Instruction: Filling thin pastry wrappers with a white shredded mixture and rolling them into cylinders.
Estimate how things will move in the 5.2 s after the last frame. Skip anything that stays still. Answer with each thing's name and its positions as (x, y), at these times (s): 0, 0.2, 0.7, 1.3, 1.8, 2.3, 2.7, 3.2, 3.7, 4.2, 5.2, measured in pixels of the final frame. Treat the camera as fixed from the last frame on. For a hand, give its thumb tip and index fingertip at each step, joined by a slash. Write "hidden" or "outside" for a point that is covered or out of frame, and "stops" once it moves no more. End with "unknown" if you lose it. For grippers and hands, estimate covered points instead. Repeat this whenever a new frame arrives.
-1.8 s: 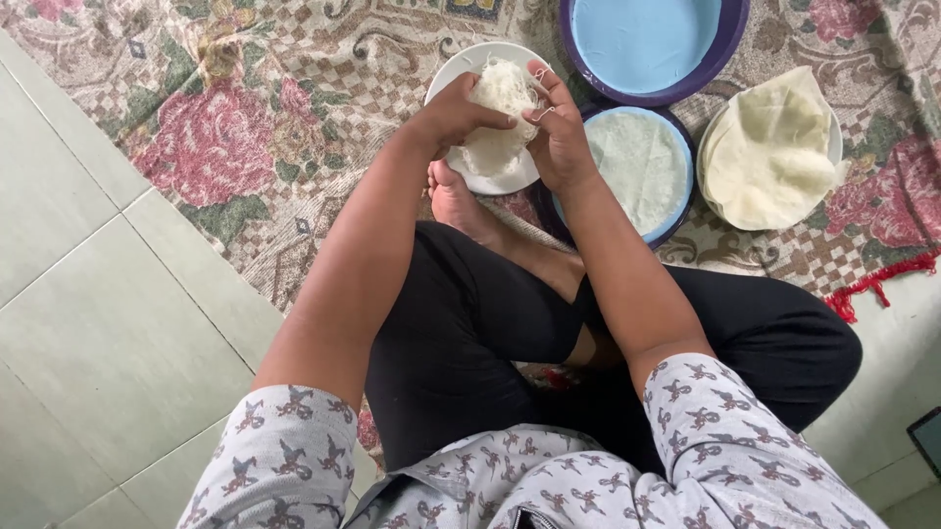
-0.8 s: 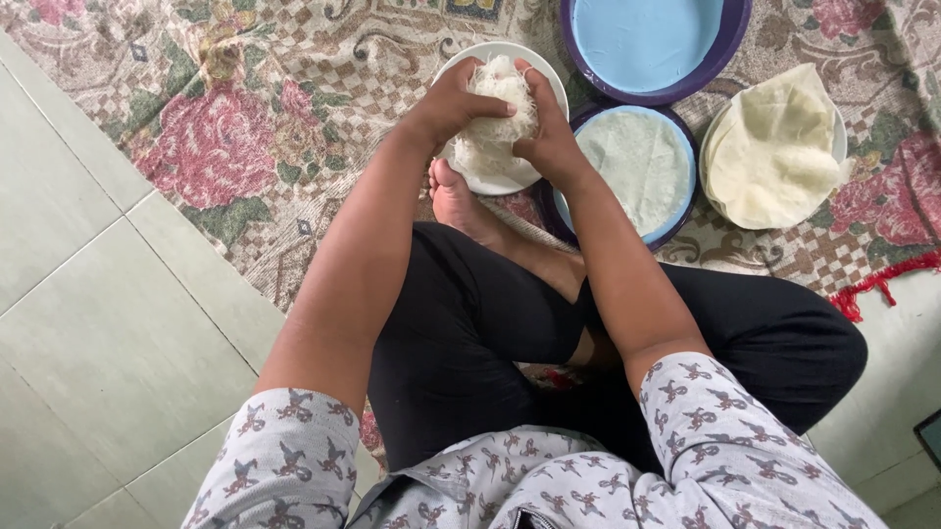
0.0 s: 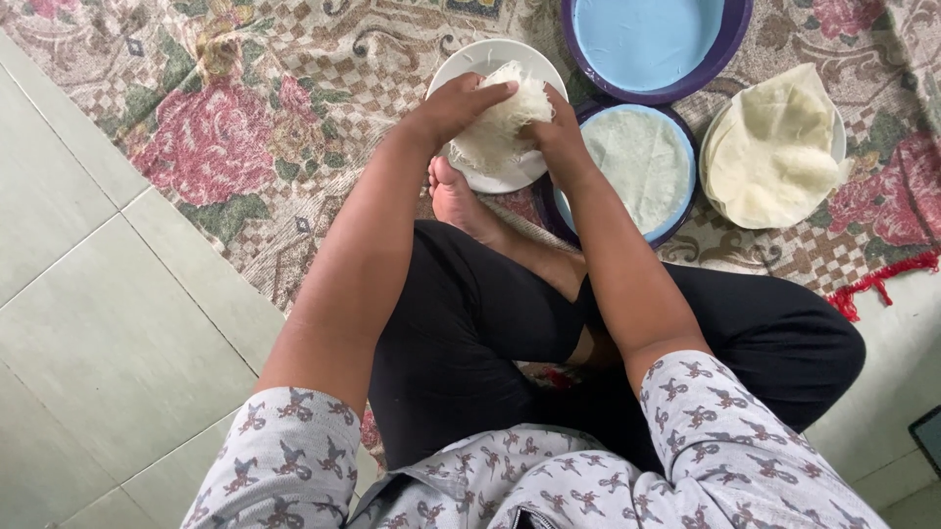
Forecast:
clump of white shredded filling: (510, 106) (518, 95) (512, 93) (506, 63) (511, 74) (502, 88) (504, 95) (497, 126) stops
left hand: (508, 88)/(495, 100) (518, 131)/(498, 70) (493, 115)/(502, 86) (484, 97)/(500, 40) (483, 106)/(508, 36) (475, 117)/(494, 54) (466, 115)/(500, 59) (469, 115)/(498, 82) (477, 131)/(500, 103) (481, 158)/(494, 90) (485, 158)/(483, 122)
right hand: (530, 131)/(538, 85) (536, 125)/(528, 81) (538, 134)/(535, 65) (536, 118)/(530, 69) (484, 160)/(497, 128) (538, 137)/(521, 88) (523, 125)/(527, 73) (524, 111)/(527, 98) (521, 123)/(514, 104) (500, 135)/(496, 112) (503, 159)/(505, 132)

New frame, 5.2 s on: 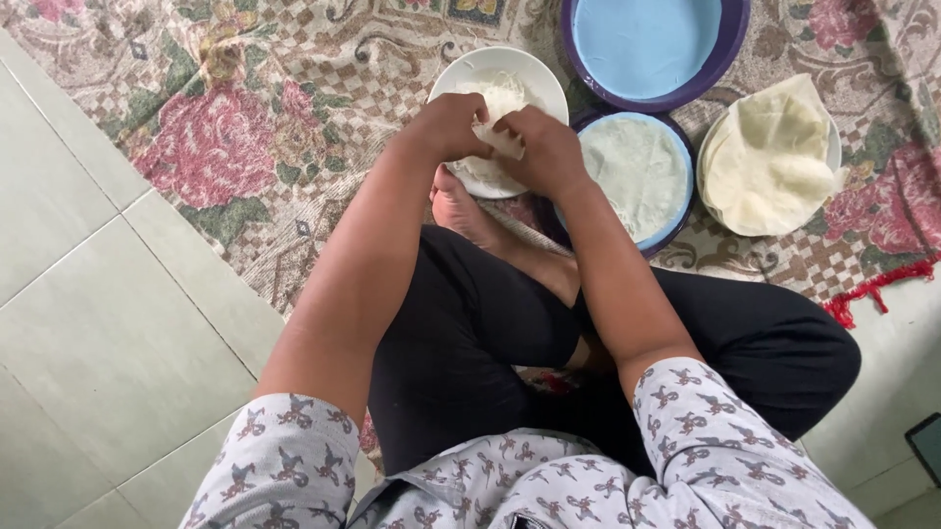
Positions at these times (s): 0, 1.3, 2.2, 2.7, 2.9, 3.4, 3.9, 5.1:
left hand: (483, 158)/(480, 122) (481, 139)/(483, 110) (487, 105)/(492, 91) (470, 129)/(475, 114) (485, 117)/(487, 108) (487, 101)/(500, 93) (474, 114)/(483, 101) (486, 118)/(485, 111)
right hand: (501, 158)/(502, 132) (515, 135)/(513, 107) (504, 159)/(489, 150) (509, 135)/(514, 108) (514, 123)/(518, 111) (514, 124)/(511, 101) (524, 125)/(520, 106) (514, 122)/(508, 94)

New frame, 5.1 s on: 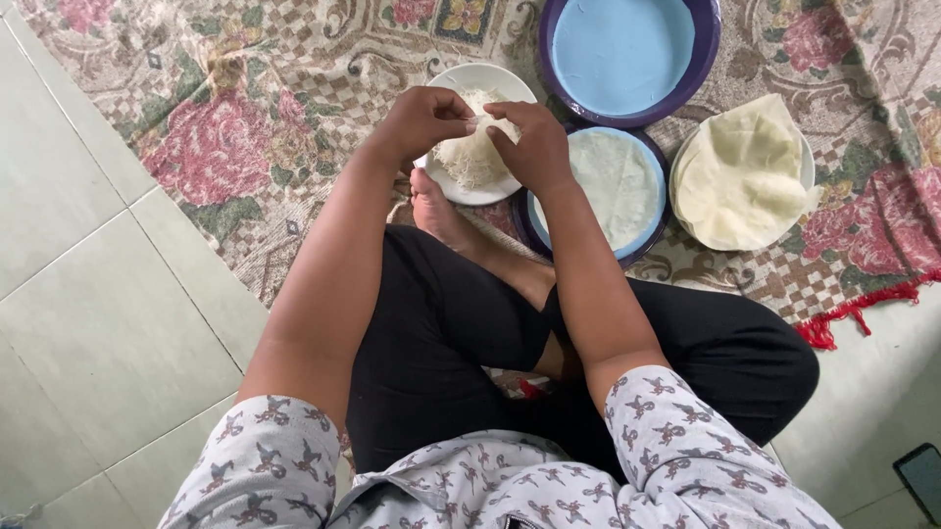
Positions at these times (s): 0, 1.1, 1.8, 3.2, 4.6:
pinch of white shreds: (482, 121) (488, 111) (487, 115) (495, 110) (657, 226)
left hand: (468, 131)/(468, 124) (457, 151)/(463, 140) (474, 151)/(484, 117) (475, 121)/(475, 117) (648, 214)/(644, 211)
right hand: (494, 135)/(489, 108) (493, 118)/(493, 112) (495, 118)/(496, 114) (506, 117)/(507, 116) (697, 225)/(696, 222)

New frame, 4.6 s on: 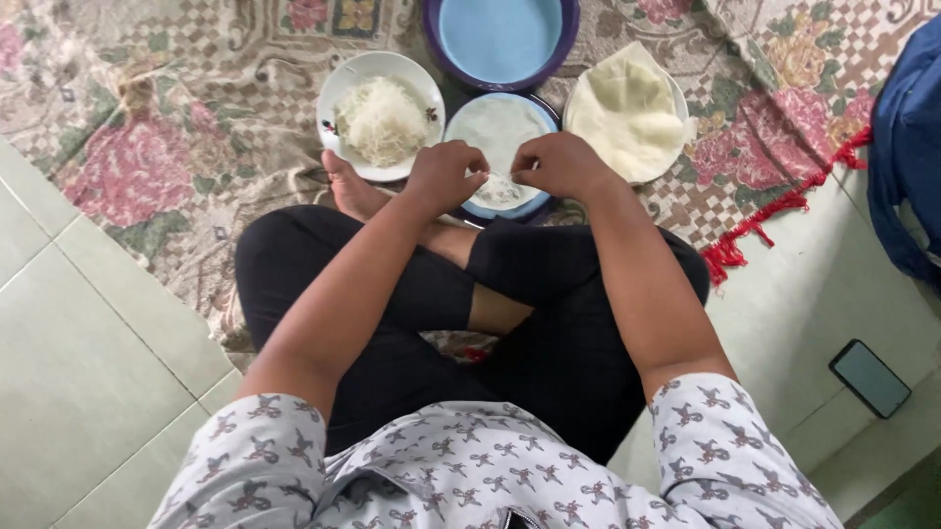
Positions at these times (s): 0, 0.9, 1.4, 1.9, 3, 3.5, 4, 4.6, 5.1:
left hand: (481, 176)/(480, 174) (481, 186)/(483, 172) (482, 215)/(487, 200) (442, 154)/(443, 137) (432, 130)/(430, 136) (368, 122)/(365, 121) (331, 136)/(336, 119) (321, 93)/(318, 89) (347, 129)/(354, 104)
right hand: (518, 178)/(521, 176) (510, 168)/(499, 161) (522, 174)/(514, 160) (515, 171)/(507, 160) (509, 159)/(501, 146) (471, 149)/(465, 137) (352, 129)/(340, 106) (340, 94)/(343, 92) (335, 86)/(333, 80)

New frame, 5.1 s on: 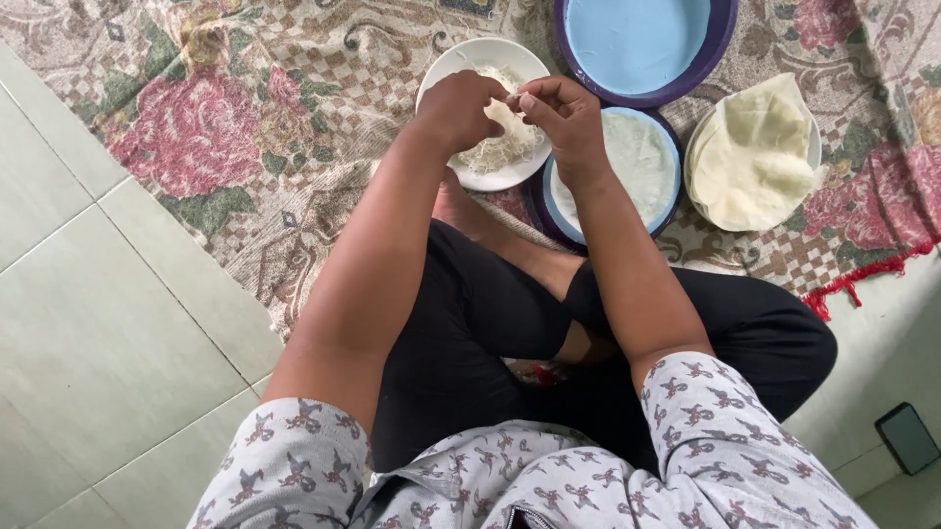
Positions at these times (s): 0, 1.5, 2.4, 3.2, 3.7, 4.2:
pinch of white shreds: (513, 101) (508, 106) (507, 105) (505, 103) (501, 115) (495, 113)
left hand: (492, 135)/(502, 110) (467, 118)/(476, 118) (503, 91)/(510, 91) (477, 111)/(475, 107) (499, 93)/(488, 103) (494, 91)/(497, 91)
right hand: (525, 102)/(523, 94) (516, 110)/(517, 105) (507, 125)/(506, 103) (514, 108)/(515, 99) (501, 137)/(504, 129) (501, 128)/(504, 125)

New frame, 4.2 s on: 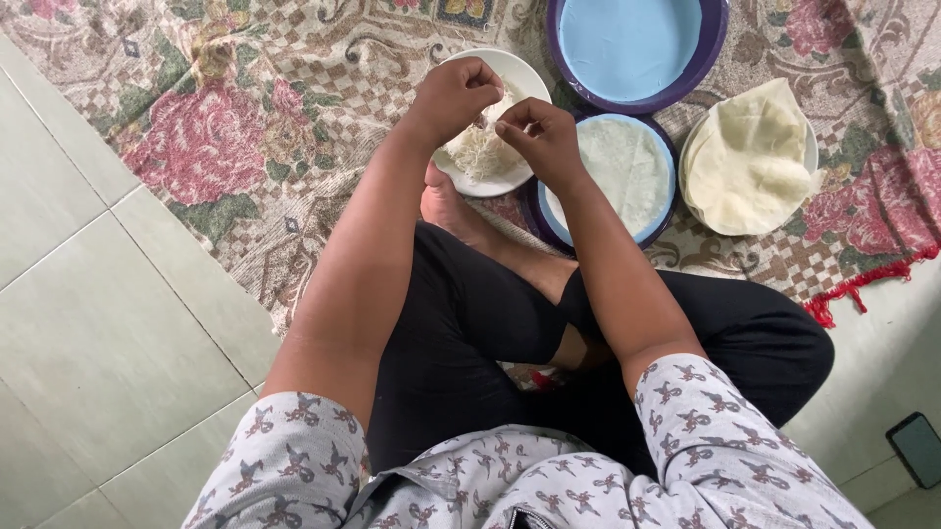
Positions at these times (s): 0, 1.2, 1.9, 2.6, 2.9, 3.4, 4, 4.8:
pinch of white shreds: (494, 118) (496, 111) (520, 109) (534, 109) (537, 110) (533, 120) (563, 153) (592, 234)
left hand: (492, 96)/(495, 96) (472, 115)/(490, 104) (485, 140)/(482, 96) (491, 133)/(487, 137) (484, 141)/(483, 128) (523, 132)/(518, 122) (546, 167)/(549, 148) (585, 249)/(587, 197)
right hand: (501, 132)/(503, 129) (507, 118)/(507, 118) (526, 112)/(525, 111) (535, 106)/(538, 110) (540, 106)/(540, 109) (535, 118)/(543, 119) (571, 158)/(577, 159) (600, 246)/(604, 236)

